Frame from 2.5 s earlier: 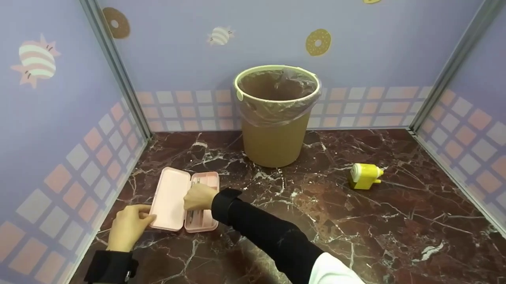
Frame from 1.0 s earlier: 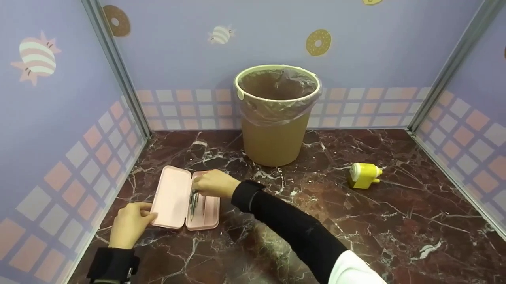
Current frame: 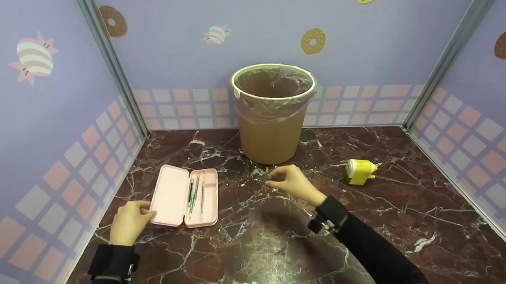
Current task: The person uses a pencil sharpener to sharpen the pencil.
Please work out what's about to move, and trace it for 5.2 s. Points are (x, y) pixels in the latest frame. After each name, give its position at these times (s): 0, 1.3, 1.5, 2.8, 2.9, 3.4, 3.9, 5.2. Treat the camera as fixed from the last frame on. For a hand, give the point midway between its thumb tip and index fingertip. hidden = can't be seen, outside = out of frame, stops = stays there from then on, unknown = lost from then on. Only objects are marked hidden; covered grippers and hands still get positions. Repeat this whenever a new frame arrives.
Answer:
teal pencil: (266, 175) (282, 175) (282, 176) (277, 182) (276, 183) (275, 186) (275, 187) (280, 192)
left hand: (152, 205) (241, 191) (261, 188) (262, 185) (259, 185) (259, 186) (266, 186) (268, 190)
right hand: (263, 180) (278, 180) (279, 180) (279, 182) (279, 182) (281, 182) (283, 185) (351, 166)

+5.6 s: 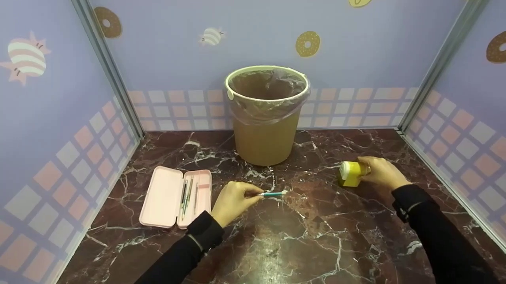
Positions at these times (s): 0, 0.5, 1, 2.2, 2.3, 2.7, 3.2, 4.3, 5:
teal pencil: (271, 194) (271, 194) (270, 195) (271, 201) (271, 201) (273, 203) (272, 205) stops
yellow hand-crank pencil sharpener: (352, 174) (352, 174) (349, 177) (299, 207) (299, 207) (296, 208) (293, 209) stops
left hand: (259, 191) (259, 191) (258, 192) (260, 197) (260, 198) (262, 200) (262, 201) (264, 203) (270, 203)
right hand: (355, 166) (354, 167) (351, 172) (302, 200) (302, 201) (299, 202) (295, 203) stops

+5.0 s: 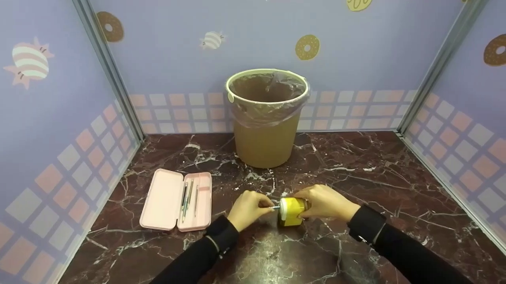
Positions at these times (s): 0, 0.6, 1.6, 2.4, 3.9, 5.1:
left hand: (271, 205) (273, 205) (279, 205) (281, 211) stops
right hand: (293, 205) (293, 205) (290, 204) (286, 205) (298, 216) (299, 221)

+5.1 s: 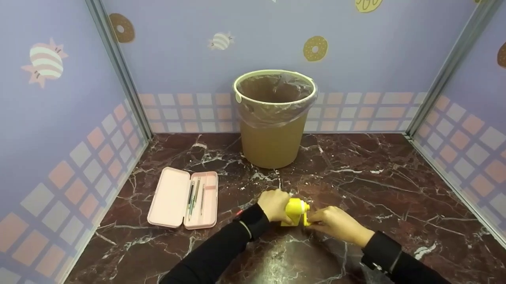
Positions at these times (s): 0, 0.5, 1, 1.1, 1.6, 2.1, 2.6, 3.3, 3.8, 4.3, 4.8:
right hand: (305, 222) (308, 221) (310, 206) (310, 204) (309, 193) (306, 190) (304, 191) (304, 199) (306, 212) (304, 217) (306, 222)

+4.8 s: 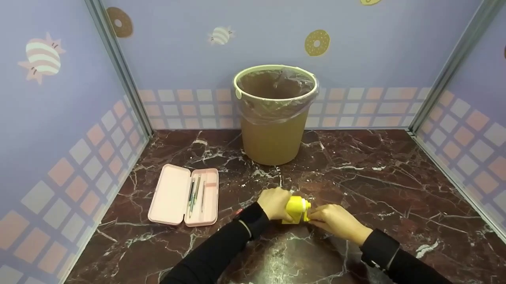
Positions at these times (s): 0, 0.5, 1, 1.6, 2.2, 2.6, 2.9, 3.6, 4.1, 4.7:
right hand: (306, 219) (306, 220) (308, 219) (312, 213) (312, 201) (311, 195) (311, 192) (306, 190) (306, 194) (307, 202)

